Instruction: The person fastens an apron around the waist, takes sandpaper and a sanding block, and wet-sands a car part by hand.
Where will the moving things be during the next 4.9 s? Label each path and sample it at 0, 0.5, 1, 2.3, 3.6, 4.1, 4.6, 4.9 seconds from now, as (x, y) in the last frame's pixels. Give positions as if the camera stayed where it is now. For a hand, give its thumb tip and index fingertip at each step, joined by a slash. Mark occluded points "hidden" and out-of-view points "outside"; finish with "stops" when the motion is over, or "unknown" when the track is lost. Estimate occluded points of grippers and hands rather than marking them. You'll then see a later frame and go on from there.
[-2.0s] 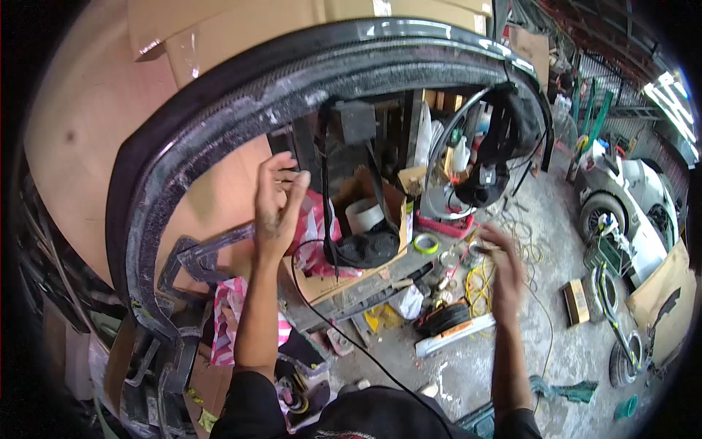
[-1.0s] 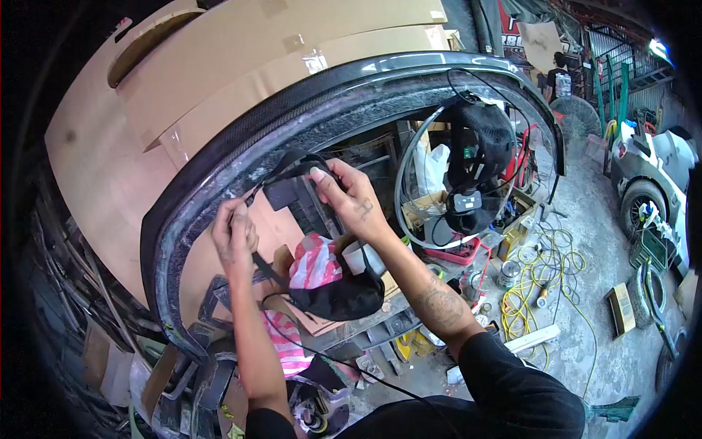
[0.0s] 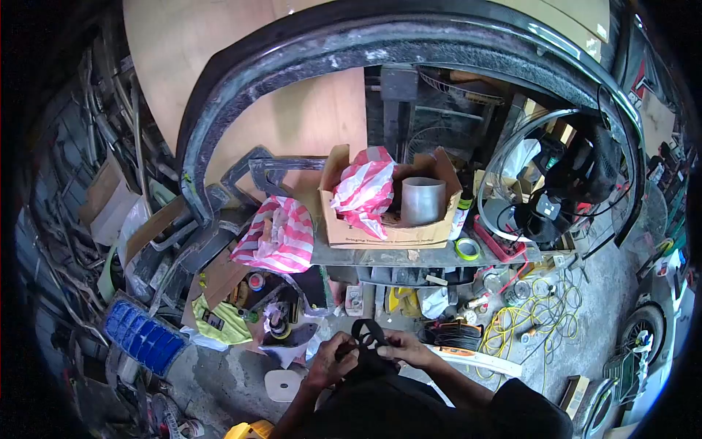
black waist pouch apron with strap: (370, 360) (309, 384) outside hidden hidden hidden hidden hidden
left hand: (358, 354)/(353, 348) (305, 413)/(301, 403) outside outside outside outside outside outside
right hand: (375, 356)/(366, 341) (306, 404)/(305, 395) (280, 386)/(284, 389) (240, 385)/(247, 372) (311, 366)/(322, 360) (271, 350)/(281, 351) (234, 426)/(245, 427) (252, 437)/(260, 436)

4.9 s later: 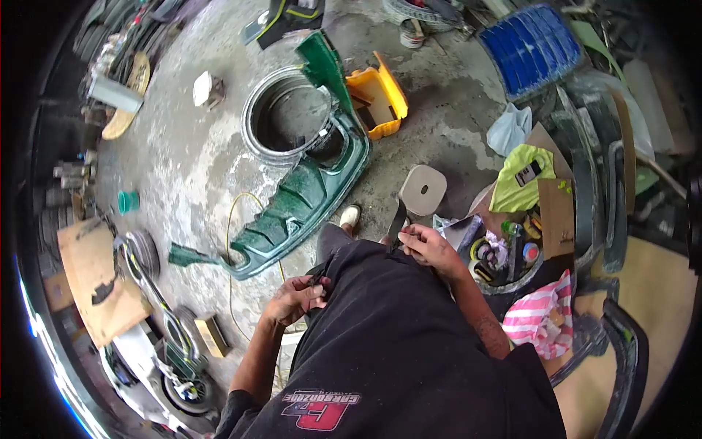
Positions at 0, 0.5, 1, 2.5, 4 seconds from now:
left hand: (319, 278)/(327, 282) (324, 262)/(335, 265) (355, 267)/(361, 277) (371, 281)/(372, 273) (376, 298)/(384, 284)
right hand: (404, 236)/(398, 237) (391, 240)/(393, 236) (383, 263)/(384, 253) (384, 269)/(384, 260) (468, 354)/(448, 318)

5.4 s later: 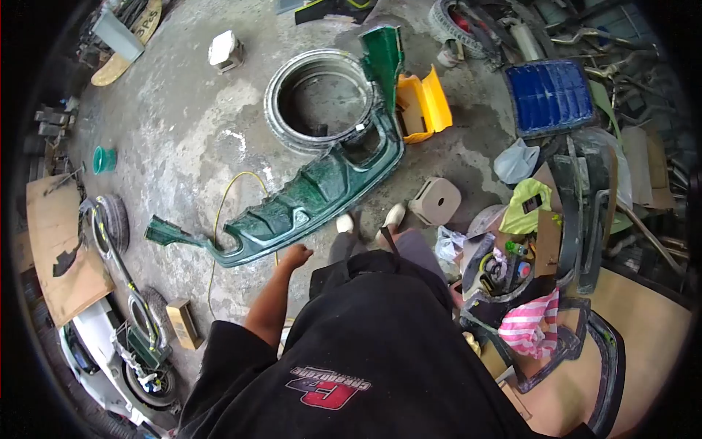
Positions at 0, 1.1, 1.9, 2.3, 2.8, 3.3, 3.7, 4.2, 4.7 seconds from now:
beige plastic stool: (435, 202) (435, 202) (435, 202) (435, 202) (435, 202) (435, 202) (434, 192) (441, 216) hidden
left hand: (312, 251)/(305, 255) (376, 217)/(376, 229) (408, 207)/(401, 211) (421, 204)/(411, 216) (439, 180)/(429, 188) (443, 179)/(438, 186) (427, 181)/(425, 187) (433, 200)/(426, 198) (423, 198)/(417, 196)
right hand: (438, 355)/(430, 349) (462, 154)/(469, 160) (500, 179)/(504, 185) (490, 163)/(498, 163) (482, 148)/(481, 147) (492, 162)/(490, 166) (455, 162)/(455, 161) (424, 164)/(423, 163) (416, 163)/(414, 160)

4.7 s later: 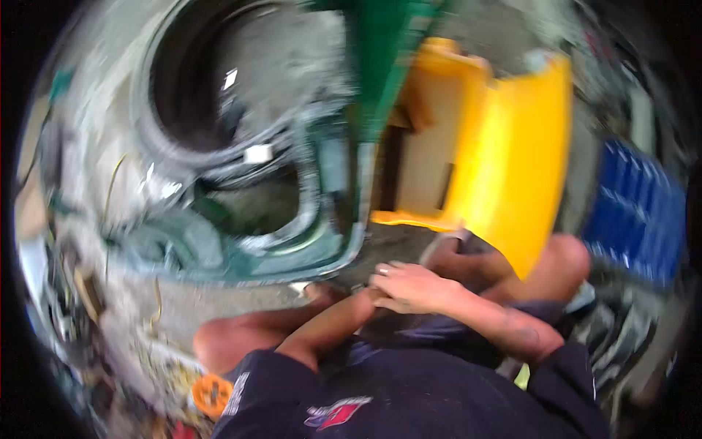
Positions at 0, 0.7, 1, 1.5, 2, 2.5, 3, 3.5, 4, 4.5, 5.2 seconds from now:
small dark sandpaper-wrapped sanding block: (340, 209) (340, 209) (340, 209) (340, 209) (337, 212) (362, 266) (417, 132) (443, 168) (391, 234) (400, 223) (391, 234)
left hand: (384, 302)/(378, 291) (428, 287)/(425, 272) (346, 278)/(350, 264) (391, 313)/(378, 296) (358, 316)/(346, 300) (375, 285)/(369, 270) (427, 150)/(424, 146) (444, 177)/(440, 167) (397, 242)/(383, 223) (397, 242)/(400, 222) (389, 246)/(398, 230)
right hand: (378, 303)/(382, 287) (353, 341)/(355, 318) (402, 358)/(405, 332) (467, 328)/(470, 315) (339, 219)/(357, 213) (377, 294)/(383, 283) (440, 318)/(449, 297) (435, 297)/(438, 282) (400, 225)/(404, 218) (405, 220)/(406, 206) (401, 234)/(404, 228)

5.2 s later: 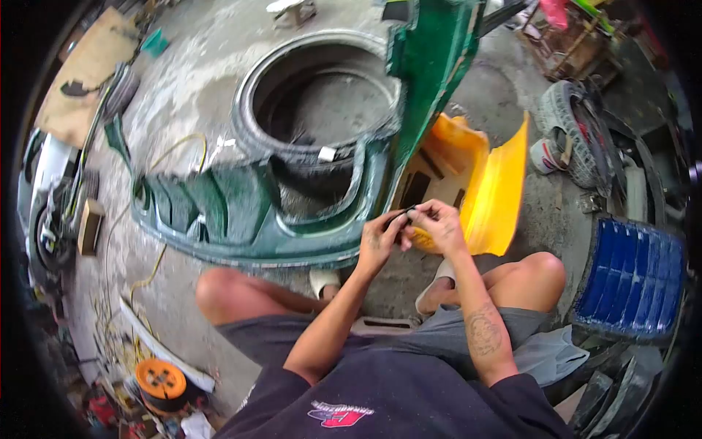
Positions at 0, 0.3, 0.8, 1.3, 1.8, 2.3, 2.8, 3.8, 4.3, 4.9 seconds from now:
small dark sandpaper-wrapped sanding block: (405, 217) (399, 222) (341, 200) (363, 218) (379, 178) (377, 203) (382, 207) (397, 171) (393, 174) (391, 193)
left hand: (403, 215)/(410, 213) (392, 213)/(408, 214) (343, 204)/(340, 201) (373, 220)/(365, 218) (389, 188)/(385, 188) (384, 212)/(381, 205) (390, 218)/(385, 213) (397, 188)/(399, 185) (395, 188)/(396, 186) (391, 208)/(393, 201)
right hand: (412, 213)/(415, 212) (411, 215)/(412, 211) (408, 182)/(404, 194) (407, 163)/(390, 184) (410, 156)/(400, 173) (414, 157)/(394, 167) (417, 155)/(394, 165) (416, 160)/(393, 170) (412, 127)/(419, 127) (404, 135)/(406, 131)

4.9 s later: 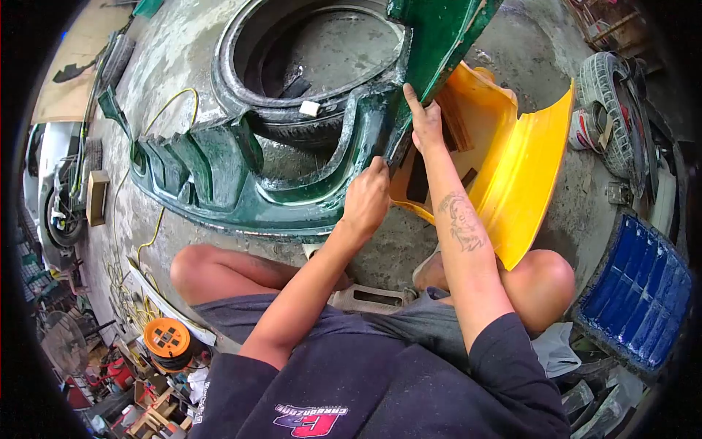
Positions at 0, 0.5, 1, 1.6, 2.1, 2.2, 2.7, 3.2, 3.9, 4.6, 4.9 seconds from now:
small dark sandpaper-wrapped sanding block: (383, 161) (395, 133) (385, 151) (388, 144) (396, 132) (392, 143) (382, 162) (394, 136) (369, 187) (393, 136) (384, 160)
left hand: (383, 178)/(386, 169) (393, 157)/(393, 155) (390, 167)/(392, 162) (391, 161)/(392, 162) (395, 154)/(395, 149) (390, 167)/(391, 160) (379, 185)/(381, 177) (390, 159)/(393, 152) (371, 205)/(374, 196) (390, 161)/(390, 157) (381, 186)/(382, 177)

